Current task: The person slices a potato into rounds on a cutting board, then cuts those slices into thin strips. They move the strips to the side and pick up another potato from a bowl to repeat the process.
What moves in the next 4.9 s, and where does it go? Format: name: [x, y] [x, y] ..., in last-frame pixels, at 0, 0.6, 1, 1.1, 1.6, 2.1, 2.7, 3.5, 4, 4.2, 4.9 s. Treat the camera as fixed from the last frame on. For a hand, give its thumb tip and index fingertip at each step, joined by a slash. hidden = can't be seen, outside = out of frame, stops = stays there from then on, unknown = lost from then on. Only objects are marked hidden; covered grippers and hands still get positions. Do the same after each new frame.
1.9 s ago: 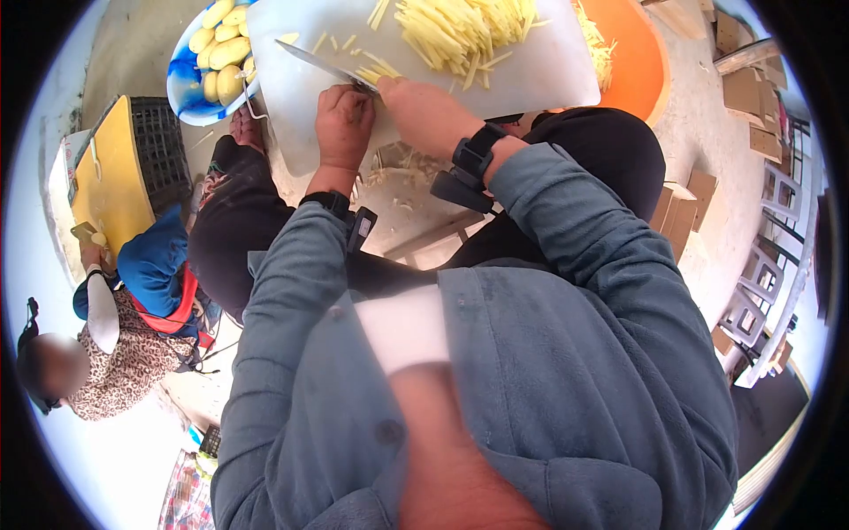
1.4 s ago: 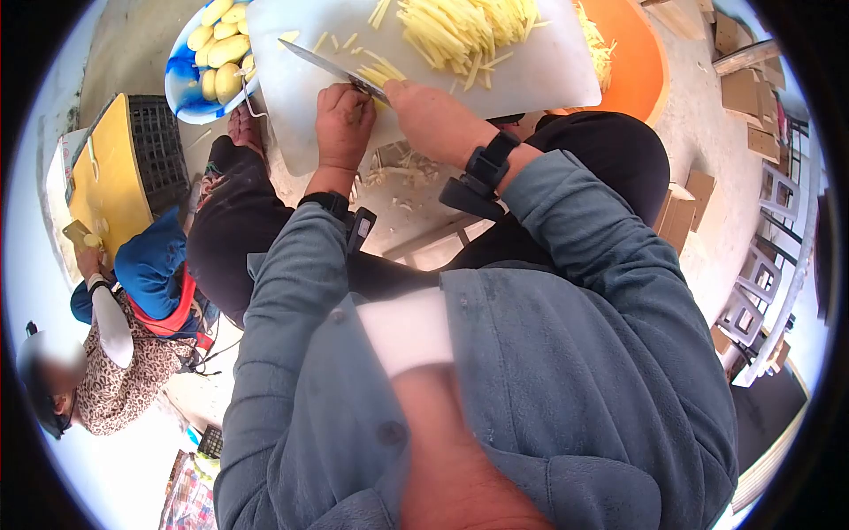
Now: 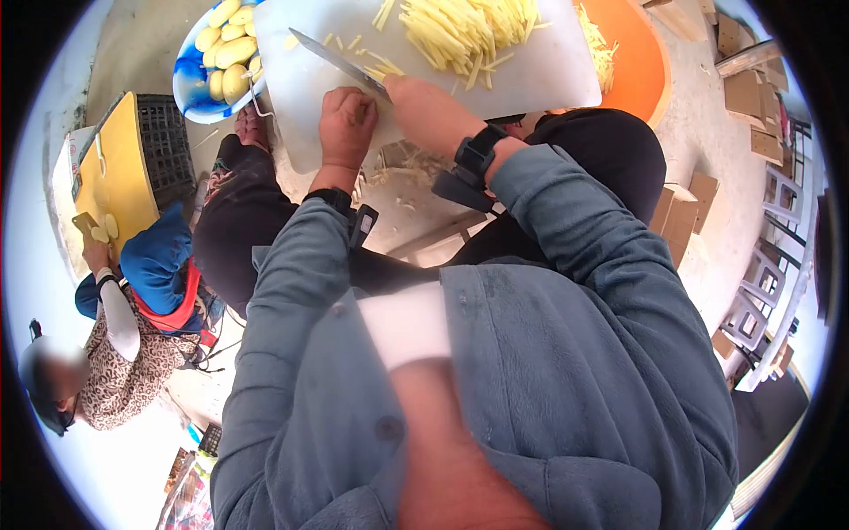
left hand: [371, 105]/[367, 101] [371, 106]/[367, 104] [371, 107]/[367, 104] [372, 108]/[368, 104] [373, 108]/[368, 105] [371, 107]/[367, 103] [353, 107]/[350, 103] [366, 106]/[358, 103] stops

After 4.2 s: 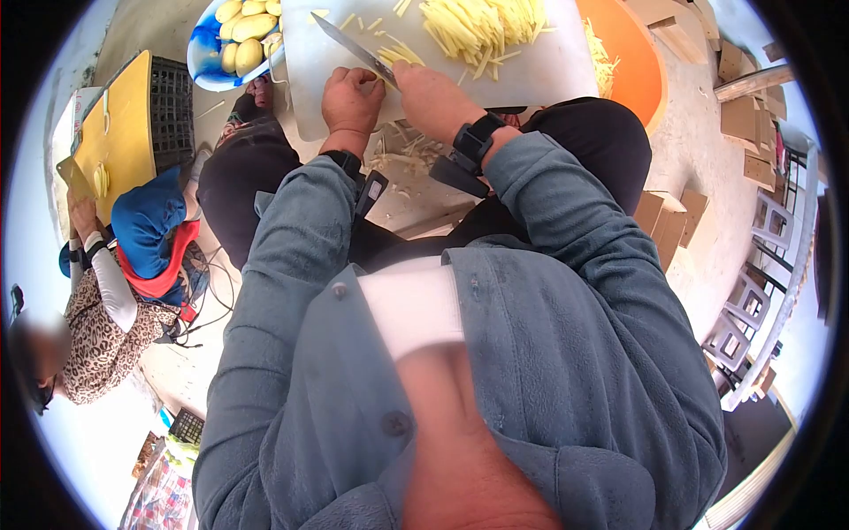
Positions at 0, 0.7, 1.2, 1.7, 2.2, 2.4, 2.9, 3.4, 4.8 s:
steel kitchen cleaver: [358, 52] [361, 51] [362, 47] [399, 13] [396, 6] [398, 9] [415, 12] [411, 13] [373, 47]
small batch of potato slices and strips: [397, 56] [399, 55] [401, 52] hidden hidden hidden hidden hidden [417, 33]
left hand: [381, 82]/[373, 79] [382, 81]/[375, 80] [380, 82]/[375, 80] [357, 49]/[377, 57] [357, 14]/[380, 13] [357, 13]/[376, 8] [366, 8]/[370, 3] [387, 16]/[380, 4] [313, 46]/[314, 45]
right hand: [410, 91]/[404, 79] [411, 90]/[406, 81] [408, 87]/[404, 79] [437, 64]/[435, 54] [434, 63]/[425, 54] [434, 66]/[424, 64] [458, 73]/[458, 88] [457, 67]/[447, 62] [420, 86]/[415, 76]

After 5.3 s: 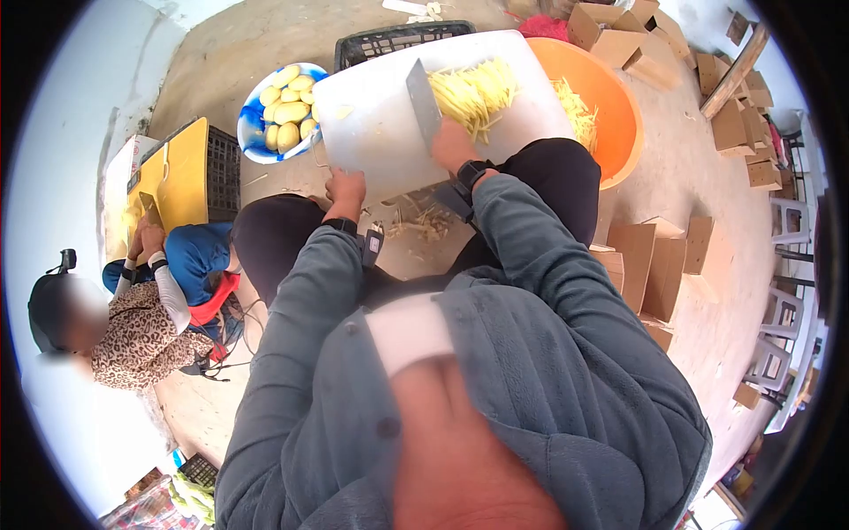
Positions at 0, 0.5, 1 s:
steel kitchen cleaver: [424, 105] [391, 116] [433, 97]
large pile of potato strips: [474, 94] [456, 98] [476, 88]
right hand: [436, 137]/[437, 130] [410, 141]/[414, 135] [450, 129]/[452, 123]

